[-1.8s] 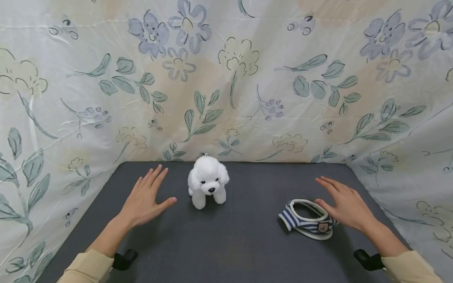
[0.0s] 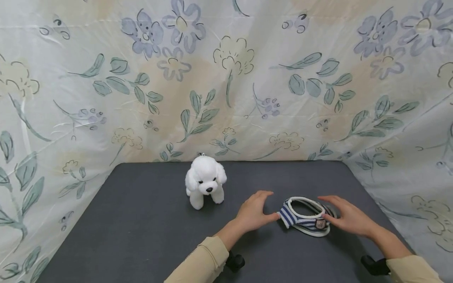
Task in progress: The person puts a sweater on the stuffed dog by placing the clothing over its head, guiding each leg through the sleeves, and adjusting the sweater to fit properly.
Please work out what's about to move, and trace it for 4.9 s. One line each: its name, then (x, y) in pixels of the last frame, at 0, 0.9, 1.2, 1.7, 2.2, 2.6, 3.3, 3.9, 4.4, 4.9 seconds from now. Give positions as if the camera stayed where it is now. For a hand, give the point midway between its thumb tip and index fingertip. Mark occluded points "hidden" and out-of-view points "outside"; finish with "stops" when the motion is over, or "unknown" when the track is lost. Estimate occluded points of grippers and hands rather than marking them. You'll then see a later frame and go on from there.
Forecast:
blue and white striped sweater: (306, 218) (308, 217) (308, 217) (309, 217) (304, 211) (297, 205) (269, 178) (237, 154) (212, 150) (201, 156)
left hand: (279, 204) (293, 214) (291, 214) (289, 217) (281, 209) (274, 202) (246, 177) (211, 155) (188, 150) (177, 155)
right hand: (322, 208) (319, 212) (318, 212) (321, 213) (316, 207) (310, 198) (288, 169) (256, 146) (232, 140) (219, 145)

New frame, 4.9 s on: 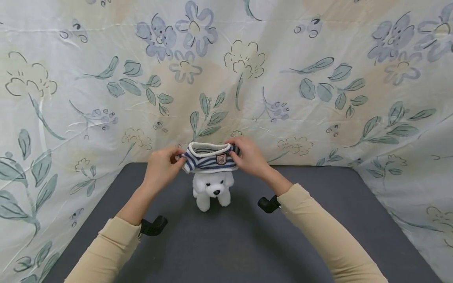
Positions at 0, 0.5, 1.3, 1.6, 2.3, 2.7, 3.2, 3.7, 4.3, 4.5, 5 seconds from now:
blue and white striped sweater: (210, 158) (210, 165) (213, 164) (212, 164) (211, 170) (211, 177) (212, 189) stops
left hand: (186, 157) (187, 165) (198, 171) (203, 177) (203, 183) (204, 192) (204, 204) (204, 206) (205, 205) (206, 203) (205, 179)
right hand: (228, 148) (226, 154) (230, 161) (227, 173) (229, 180) (230, 187) (231, 200) (229, 202) (229, 199) (229, 197) (225, 176)

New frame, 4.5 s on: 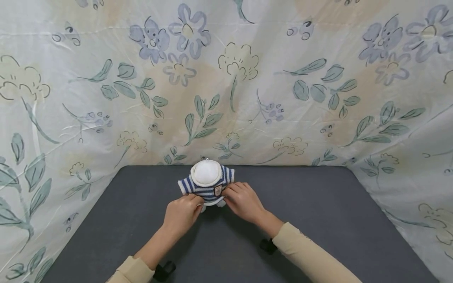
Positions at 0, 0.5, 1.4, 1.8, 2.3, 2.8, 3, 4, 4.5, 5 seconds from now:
blue and white striped sweater: (207, 192) (209, 192) (208, 195) (208, 195) (208, 199) stops
left hand: (202, 205) (201, 181) (202, 178) (201, 179) (201, 182) (201, 184) (202, 181) (205, 178) stops
right hand: (225, 198) (220, 177) (217, 176) (219, 178) (217, 180) (216, 182) (218, 180) (217, 178) (221, 182) (221, 185)

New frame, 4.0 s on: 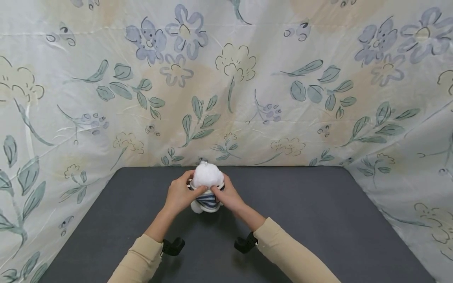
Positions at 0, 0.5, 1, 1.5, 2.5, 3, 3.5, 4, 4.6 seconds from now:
right hand: (215, 179) (218, 183) (219, 187) (219, 181) (218, 184) (216, 185) (216, 189) (221, 178) (211, 175)

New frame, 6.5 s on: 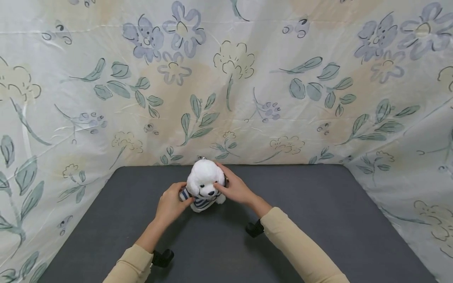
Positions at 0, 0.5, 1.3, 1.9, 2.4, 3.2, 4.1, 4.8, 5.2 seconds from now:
white stuffed dog: (205, 185) (206, 185) (205, 185) (205, 186) (208, 188) (220, 194) (241, 220) (236, 217) (232, 217)
blue and white striped sweater: (200, 203) (202, 202) (203, 203) (203, 204) (206, 205) (219, 209) (239, 209) (237, 200) (233, 198)
left hand: (191, 192) (195, 186) (196, 187) (196, 187) (199, 189) (214, 189) (230, 202) (226, 198) (222, 190)
right hand: (215, 175) (217, 182) (216, 183) (216, 186) (219, 187) (229, 187) (247, 202) stops

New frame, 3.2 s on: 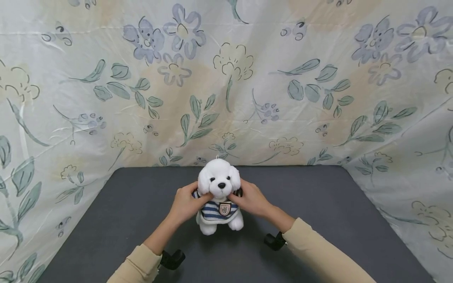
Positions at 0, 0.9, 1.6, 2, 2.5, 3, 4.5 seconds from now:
white stuffed dog: (219, 195) (240, 220) (236, 218) (232, 217) stops
blue and white striped sweater: (218, 210) (239, 209) (236, 200) (232, 199) (241, 201) (238, 199) (236, 199)
left hand: (213, 190) (229, 203) (225, 199) (221, 191) (239, 211) (238, 211) (241, 205)
right hand: (229, 188) (246, 202) (248, 200) (246, 200) (248, 196) (247, 208) (244, 204)

